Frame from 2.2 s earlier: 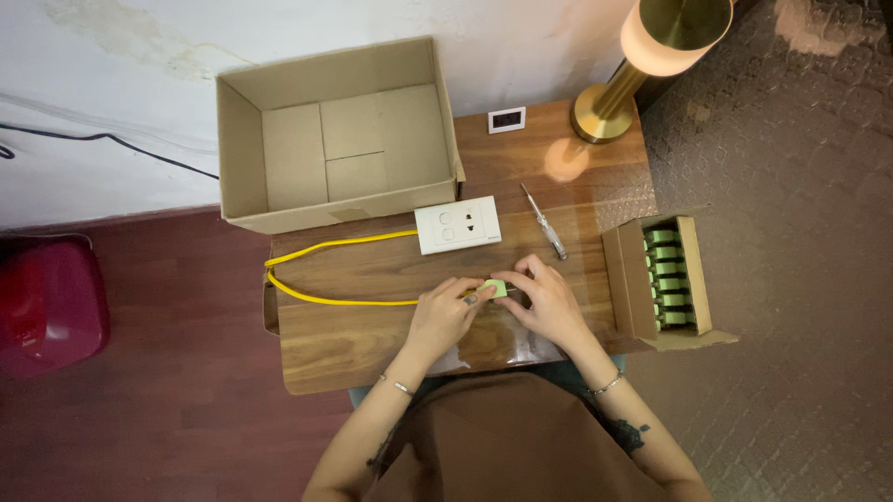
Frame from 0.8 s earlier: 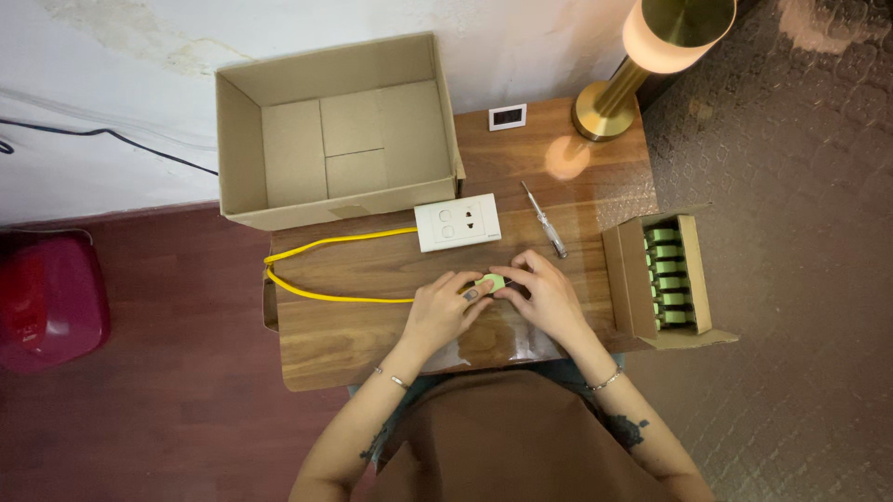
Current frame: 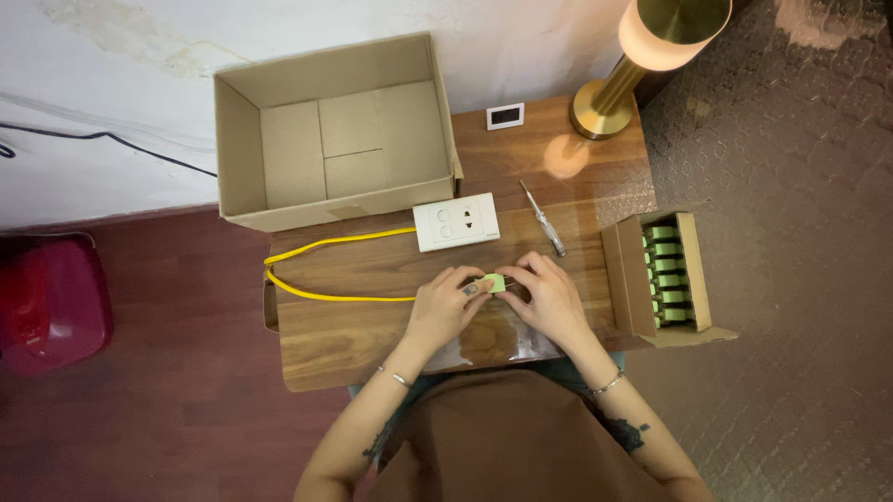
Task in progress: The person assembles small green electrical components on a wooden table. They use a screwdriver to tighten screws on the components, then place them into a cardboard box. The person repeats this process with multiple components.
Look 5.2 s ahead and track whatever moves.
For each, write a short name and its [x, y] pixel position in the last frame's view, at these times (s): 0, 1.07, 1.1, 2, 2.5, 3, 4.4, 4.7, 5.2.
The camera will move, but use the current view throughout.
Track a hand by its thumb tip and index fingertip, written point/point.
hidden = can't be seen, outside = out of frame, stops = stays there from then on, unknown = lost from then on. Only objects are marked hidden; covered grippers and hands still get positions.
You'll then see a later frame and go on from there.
green plug shell half: [493, 283] [488, 270] stops
left hand: [481, 294]/[483, 289] [454, 292]/[465, 293] [454, 292]/[465, 293] [453, 293]/[464, 293] [453, 283]/[455, 280] [455, 258]/[456, 258] [490, 298]/[485, 285] stops
right hand: [497, 294]/[496, 272] [495, 279]/[494, 262] [495, 279]/[494, 262] [504, 268]/[501, 257] [514, 279]/[508, 270] [513, 278]/[508, 270] [514, 282]/[510, 277] [513, 284]/[511, 280] [519, 270]/[518, 267]

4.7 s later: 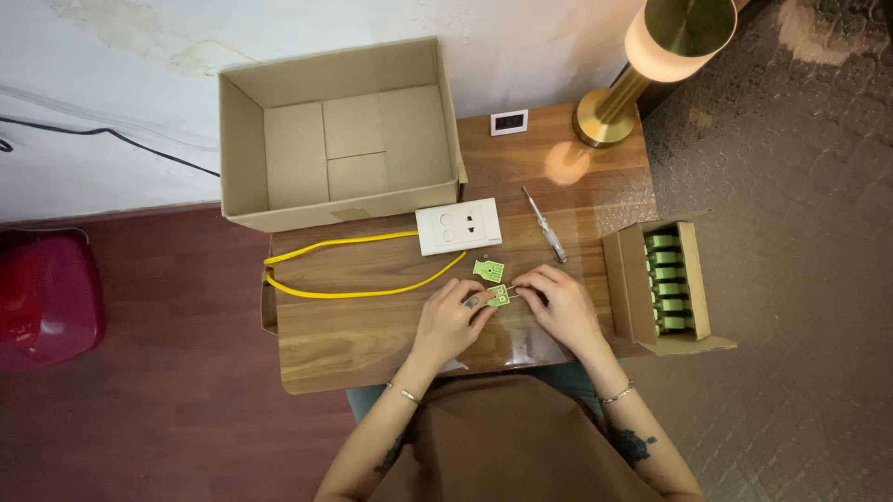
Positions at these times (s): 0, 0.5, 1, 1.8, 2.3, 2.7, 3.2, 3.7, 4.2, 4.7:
green plug shell half: [498, 296] [497, 296] [497, 295] [498, 295] [524, 247] stops
metal plug prong: [511, 289] [512, 271] [515, 264] stops
metal plug prong: [511, 297] [511, 297] [511, 297] [518, 277] [517, 277] [516, 277] [517, 276] [517, 276] [527, 269] [514, 281]
left hand: [489, 306]/[487, 297] [488, 308]/[487, 297] [489, 306]/[490, 295] [487, 302]/[487, 295] [516, 259]/[511, 257] [504, 268]/[502, 261] [486, 298]/[489, 289] [488, 293]/[485, 275] stops
right hand: [515, 289]/[512, 286] [521, 275]/[520, 273] [522, 275]/[519, 266] [524, 281]/[524, 280] [522, 281]/[524, 276] [523, 280]/[524, 276] [521, 281]/[519, 278] [521, 280]/[521, 277] [534, 273]/[531, 273] [518, 280]/[514, 278]

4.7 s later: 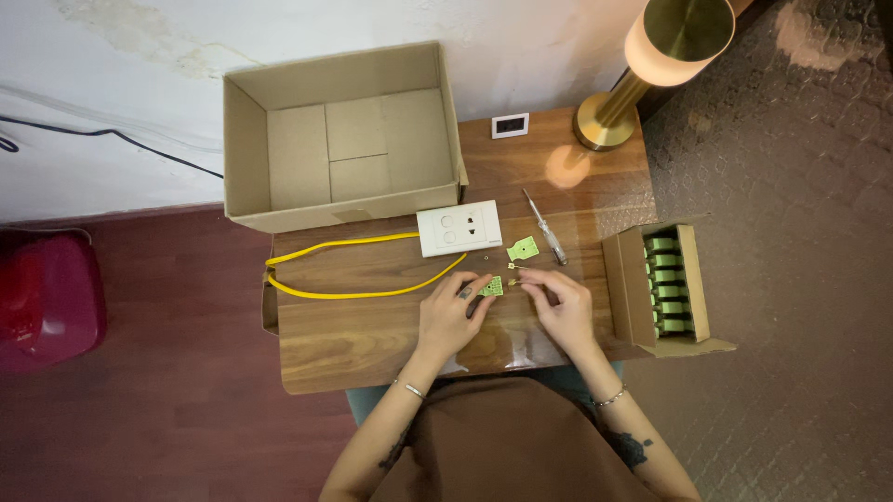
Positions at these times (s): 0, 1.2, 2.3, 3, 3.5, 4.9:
metal plug prong: [515, 266] [515, 266] [506, 270] [505, 282] stops
right hand: [518, 283]/[514, 280] [528, 268]/[526, 266] [514, 275]/[510, 274] [507, 280]/[502, 280] [508, 281]/[503, 281] [519, 271]/[514, 252]

